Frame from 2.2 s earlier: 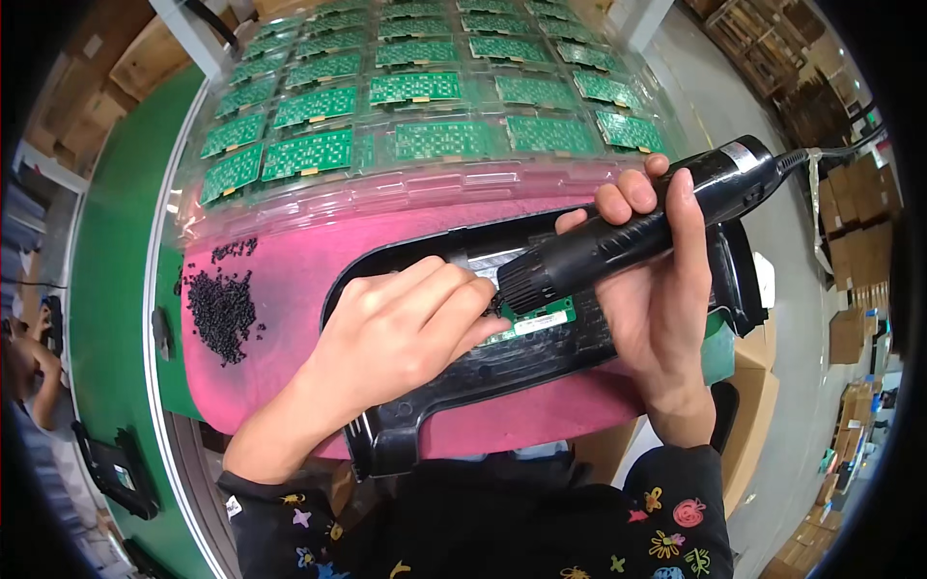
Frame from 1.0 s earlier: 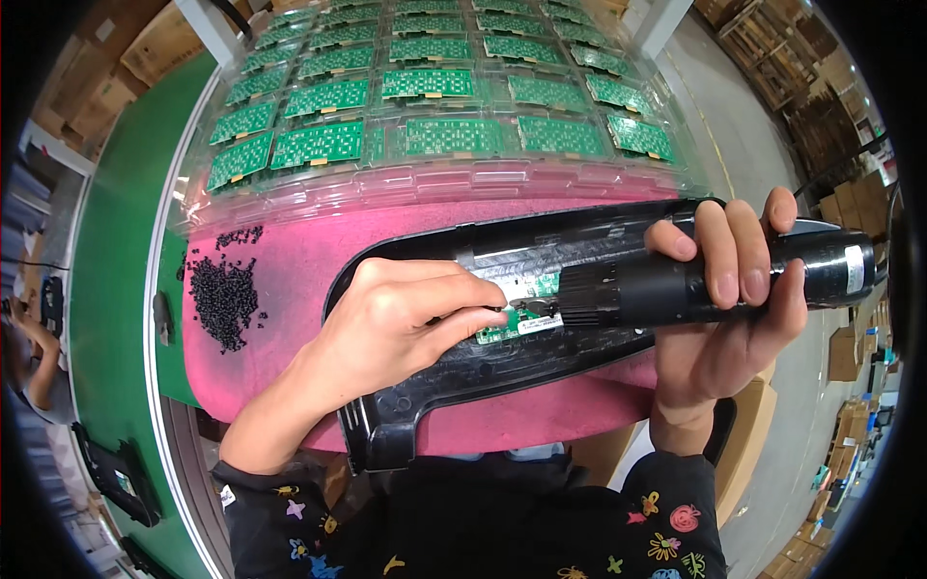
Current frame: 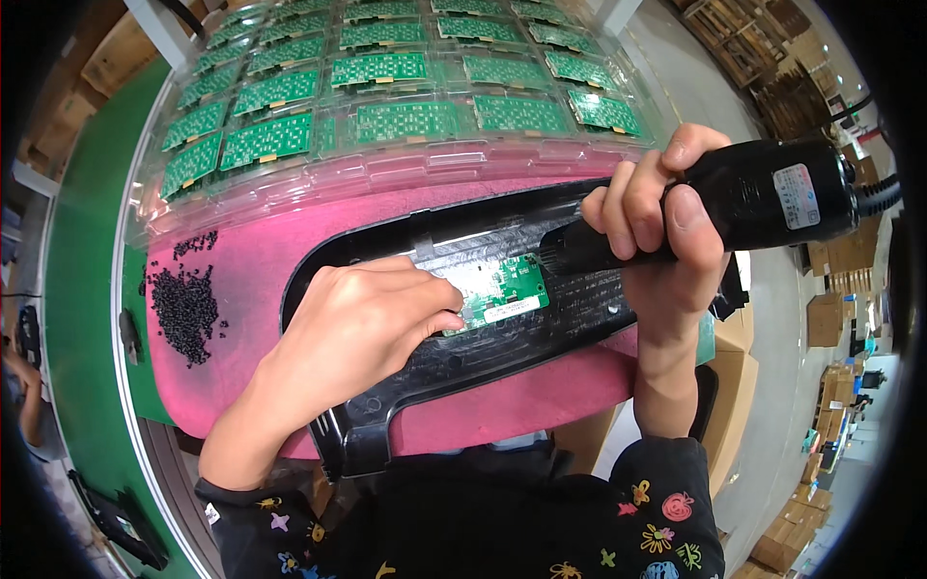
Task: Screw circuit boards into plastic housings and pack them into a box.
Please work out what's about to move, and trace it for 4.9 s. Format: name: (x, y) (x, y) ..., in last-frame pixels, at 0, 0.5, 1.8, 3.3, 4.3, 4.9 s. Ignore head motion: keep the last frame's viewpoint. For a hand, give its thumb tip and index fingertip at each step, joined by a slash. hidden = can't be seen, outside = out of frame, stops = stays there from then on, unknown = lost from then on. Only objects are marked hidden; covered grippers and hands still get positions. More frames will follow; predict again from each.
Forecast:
black electric screwdriver: (695, 210) (670, 172) (654, 290) (646, 297) (556, 285) (662, 301)
left hand: (454, 323)/(445, 307) (453, 324)/(445, 307) (447, 317)/(433, 296) (443, 298)/(431, 287) (423, 289)/(413, 276) (461, 315)/(455, 292)
right hand: (673, 195)/(675, 142) (611, 164)/(606, 129) (738, 337)/(743, 225) (701, 376)/(706, 230) (436, 386)/(443, 279) (773, 340)/(764, 208)

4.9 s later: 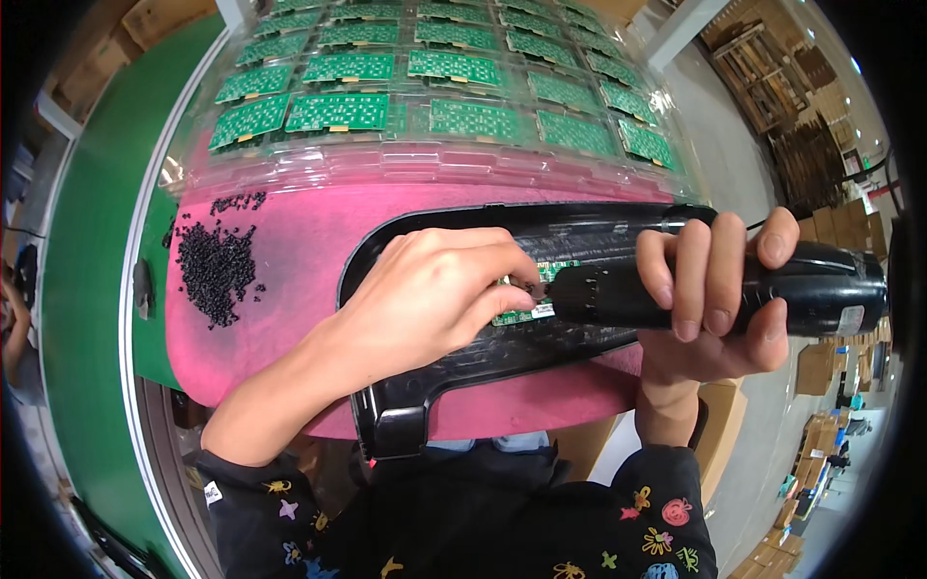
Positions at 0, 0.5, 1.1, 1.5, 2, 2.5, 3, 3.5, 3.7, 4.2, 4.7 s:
black electric screwdriver: (713, 294) (682, 255) (643, 189) (691, 273) (715, 301) (740, 223) (732, 243) (641, 161) (613, 153) (603, 189) (603, 189)
black plastic housing: (536, 301) (536, 301) (536, 301) (536, 301) (536, 301) (536, 301) (536, 301) (537, 299) (530, 294) (532, 276) hidden
green circuit board: (536, 292) (536, 292) (536, 292) (536, 292) (536, 292) (536, 292) (536, 292) (533, 292) (522, 286) (491, 284) hidden
white foam sheet: hidden hidden hidden hidden hidden hidden hidden hidden hidden (766, 478) (643, 441)
left hand: (517, 304)/(516, 283) (477, 240)/(471, 243) (469, 263)/(458, 264) (489, 292)/(483, 280) (505, 319)/(508, 300) (483, 327)/(503, 264) (494, 303)/(503, 258) (444, 234)/(446, 205) (433, 225)/(429, 204) (408, 230)/(384, 229) (108, 285)/(66, 249)
right hand: (789, 324)/(785, 232) (678, 264)/(672, 195) (528, 213)/(552, 161) (730, 275)/(714, 212) (777, 322)/(761, 250) (718, 262)/(695, 210) (704, 304)/(680, 238) (692, 158)/(680, 156) (663, 154)/(661, 147) (745, 373)/(780, 336) (605, 439)/(602, 435)

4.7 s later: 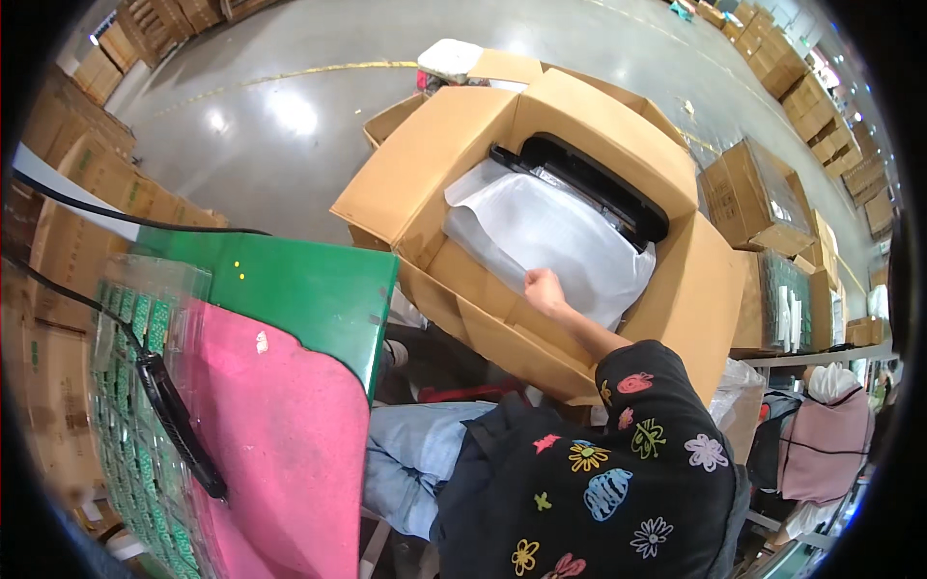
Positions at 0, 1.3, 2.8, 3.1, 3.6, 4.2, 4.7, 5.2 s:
black plastic housing: (594, 181) (576, 184) (256, 536) (264, 512) (280, 487) stops
green circuit board: (145, 475) (145, 475) (145, 475) (145, 477) (142, 499) (211, 516) (278, 490) (276, 492)
left hand: outside (235, 575)/(215, 568) (242, 521)/(216, 509) (237, 511)/(231, 507) (214, 534)/(188, 536) (243, 543)/(191, 531) (302, 526)/(260, 507) (301, 527)/(256, 508)
right hand: (533, 287)/(528, 290) (603, 217)/(615, 189) (179, 431)/(167, 439) (173, 481)/(155, 475) (138, 508)/(132, 496) (235, 486)/(173, 473) (308, 456)/(257, 445) (310, 454)/(254, 448)

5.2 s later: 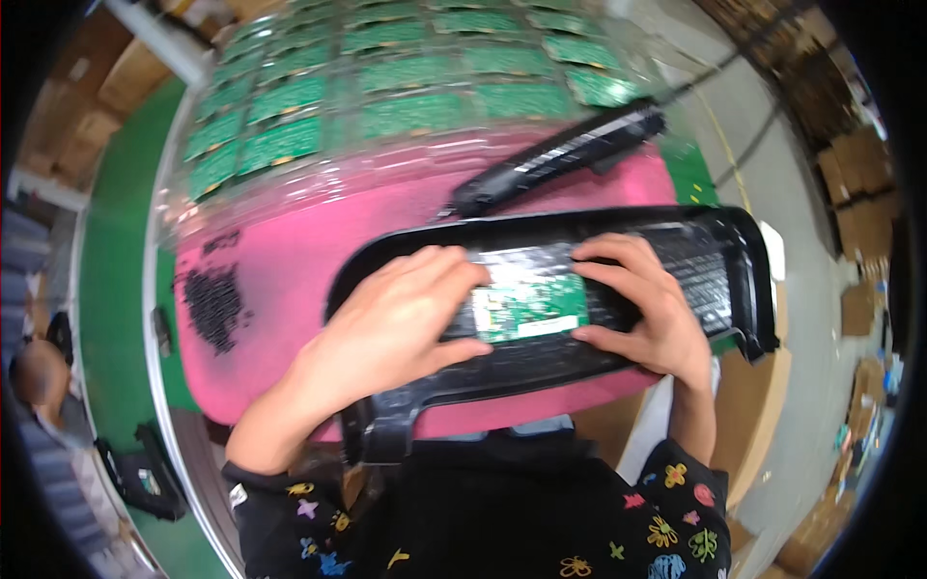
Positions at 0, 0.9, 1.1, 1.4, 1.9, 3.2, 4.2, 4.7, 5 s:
black electric screwdriver: (558, 156) (534, 111) (547, 97) (663, 148) (716, 213) (735, 226) (705, 212) (610, 409) (611, 326)
left hand: (476, 344)/(488, 280) (224, 287)/(228, 271) (244, 262)/(244, 249) (439, 258)/(437, 232) (482, 268)/(484, 257) (455, 318)/(501, 299) (449, 312)/(499, 294) (502, 316)/(489, 280) (492, 301)/(493, 252)
right hand: (589, 334)/(587, 269) (566, 83)/(621, 40) (533, 80)/(522, 59) (725, 99)/(669, 39) (811, 229)/(770, 102) (736, 233)/(708, 170) (690, 219)/(658, 145) (852, 423)/(852, 224) (808, 330)/(730, 160)

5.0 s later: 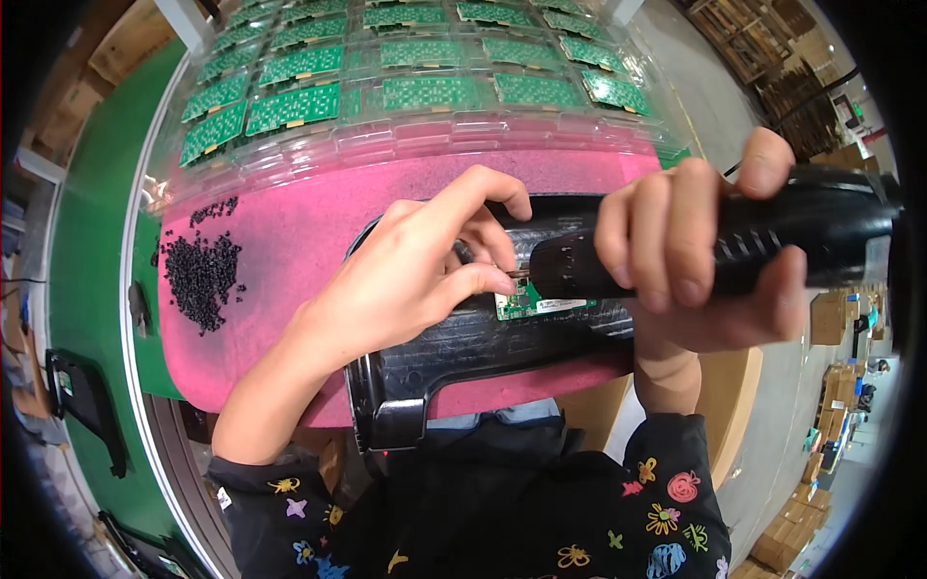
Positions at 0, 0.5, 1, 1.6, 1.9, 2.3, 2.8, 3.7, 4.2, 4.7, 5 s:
black electric screwdriver: (710, 243) (684, 195) (655, 155) (643, 150) (693, 224) (702, 266) (695, 285) (690, 259) (680, 261) (675, 273) (667, 256)
left hand: (503, 277)/(508, 228) (446, 259)/(483, 219) (448, 252)/(491, 213) (471, 264)/(496, 227) (496, 277)/(528, 227) (508, 305)/(551, 239) (505, 307)/(552, 250) (476, 231)/(475, 227) (489, 244)/(479, 231) (484, 258)/(467, 251) (488, 270)/(476, 256)
right hand: (806, 270)/(747, 149) (617, 217)/(590, 140) (539, 213)/(539, 147) (555, 184)/(539, 142) (770, 231)/(692, 154) (815, 290)/(769, 207) (803, 345)/(775, 243) (693, 297)/(634, 200) (669, 306)/(617, 209) (583, 369)/(573, 254) (654, 336)/(598, 224)

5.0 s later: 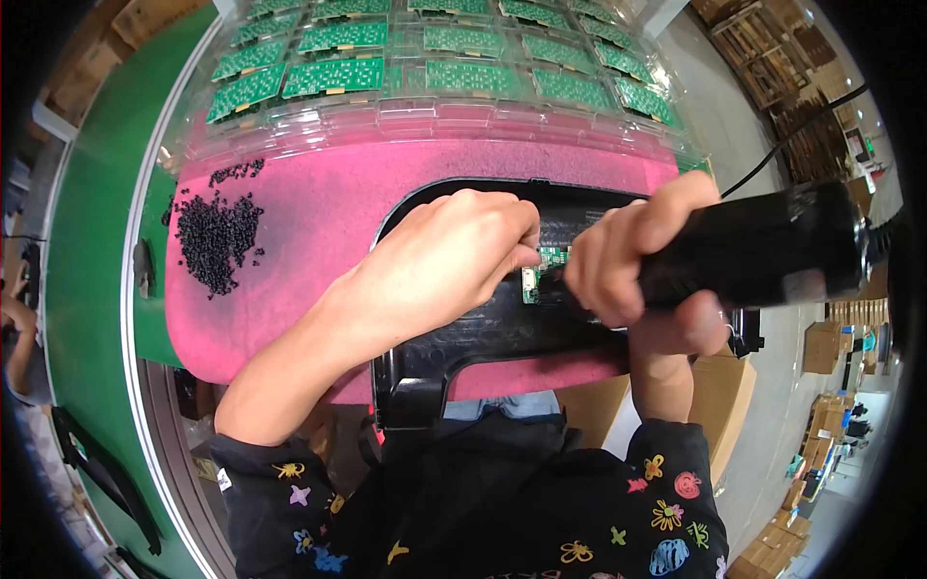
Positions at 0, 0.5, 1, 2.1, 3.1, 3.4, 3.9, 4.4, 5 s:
black electric screwdriver: (702, 258) (733, 264) (723, 289) (745, 262) (666, 148) stops
black plastic housing: (565, 282) (565, 282) (565, 282) (565, 282) (627, 272) outside (145, 206) (94, 321) (109, 498)
black plastic housing: hidden hidden hidden hidden hidden (673, 416) (673, 416) (668, 401) (673, 385)
green circuit board: (553, 275) (553, 275) (553, 275) (553, 275) (516, 267) (236, 177) hidden hidden (115, 504)
left hand: (525, 255)/(513, 241) (549, 306)/(531, 273) (540, 305)/(533, 276) (548, 327)/(583, 198) (422, 185)/(426, 174) (102, 269)/(89, 249) (123, 110)/(120, 91) (54, 369)/(51, 351) (241, 95)/(270, 83)
right hand: (712, 318)/(658, 215) (829, 263)/(796, 214) (819, 339)/(801, 248) (751, 272)/(720, 222) (714, 369)/(736, 381) (581, 423)/(618, 430) (617, 411)/(626, 409) (642, 432)/(647, 442) (645, 422)/(647, 428)

